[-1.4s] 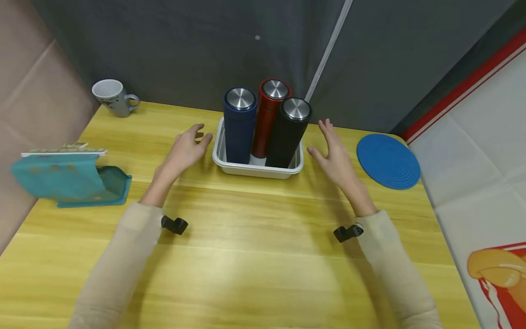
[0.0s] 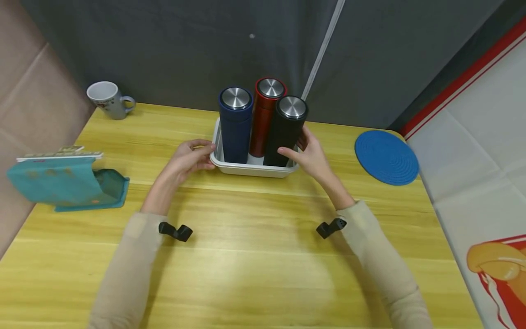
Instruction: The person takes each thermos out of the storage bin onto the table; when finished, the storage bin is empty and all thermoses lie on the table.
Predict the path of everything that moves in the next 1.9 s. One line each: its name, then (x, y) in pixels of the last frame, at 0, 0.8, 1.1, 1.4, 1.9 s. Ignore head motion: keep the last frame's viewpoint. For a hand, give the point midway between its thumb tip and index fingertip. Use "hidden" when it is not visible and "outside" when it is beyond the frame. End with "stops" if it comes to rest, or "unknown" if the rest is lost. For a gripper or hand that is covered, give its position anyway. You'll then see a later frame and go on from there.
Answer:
black thermos: (284, 133) (285, 133) (286, 132) (293, 126) (303, 110)
right hand: (285, 135) (282, 133) (284, 132) (292, 122) (302, 106)

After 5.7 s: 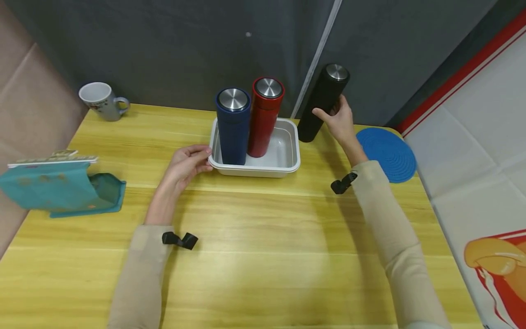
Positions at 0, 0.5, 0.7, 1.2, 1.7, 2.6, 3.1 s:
right hand: (323, 99) (326, 99) (331, 102) (337, 112) (309, 118) (267, 115) (266, 116)

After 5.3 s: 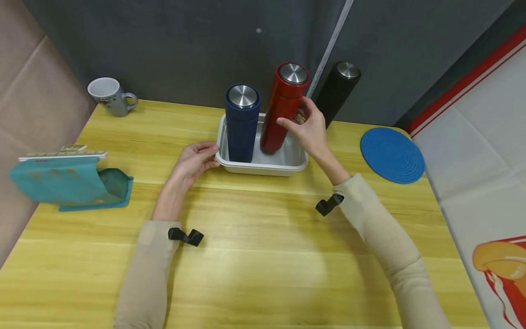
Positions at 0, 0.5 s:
red thermos: (283, 110) (294, 94)
right hand: (286, 106) (296, 92)

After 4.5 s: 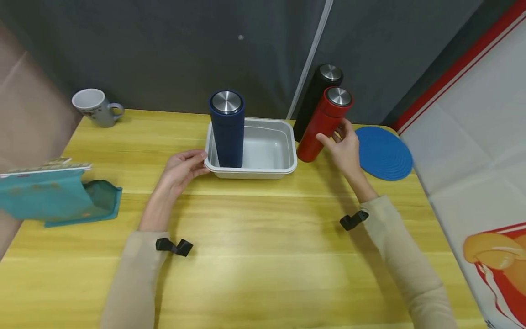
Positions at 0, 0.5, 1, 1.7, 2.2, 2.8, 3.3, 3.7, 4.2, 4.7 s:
right hand: (326, 124) (329, 129) (333, 137) (323, 151) (309, 148) (280, 139) (244, 136) (232, 134) stops

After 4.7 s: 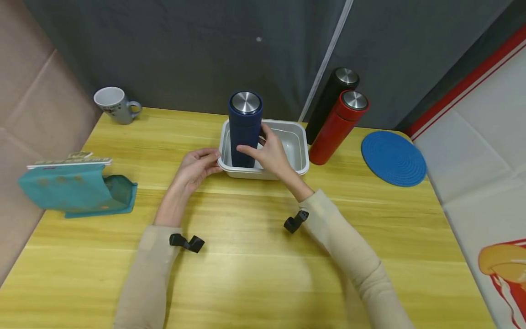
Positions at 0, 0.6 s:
blue thermos: (244, 130) (263, 109)
right hand: (243, 133) (260, 111)

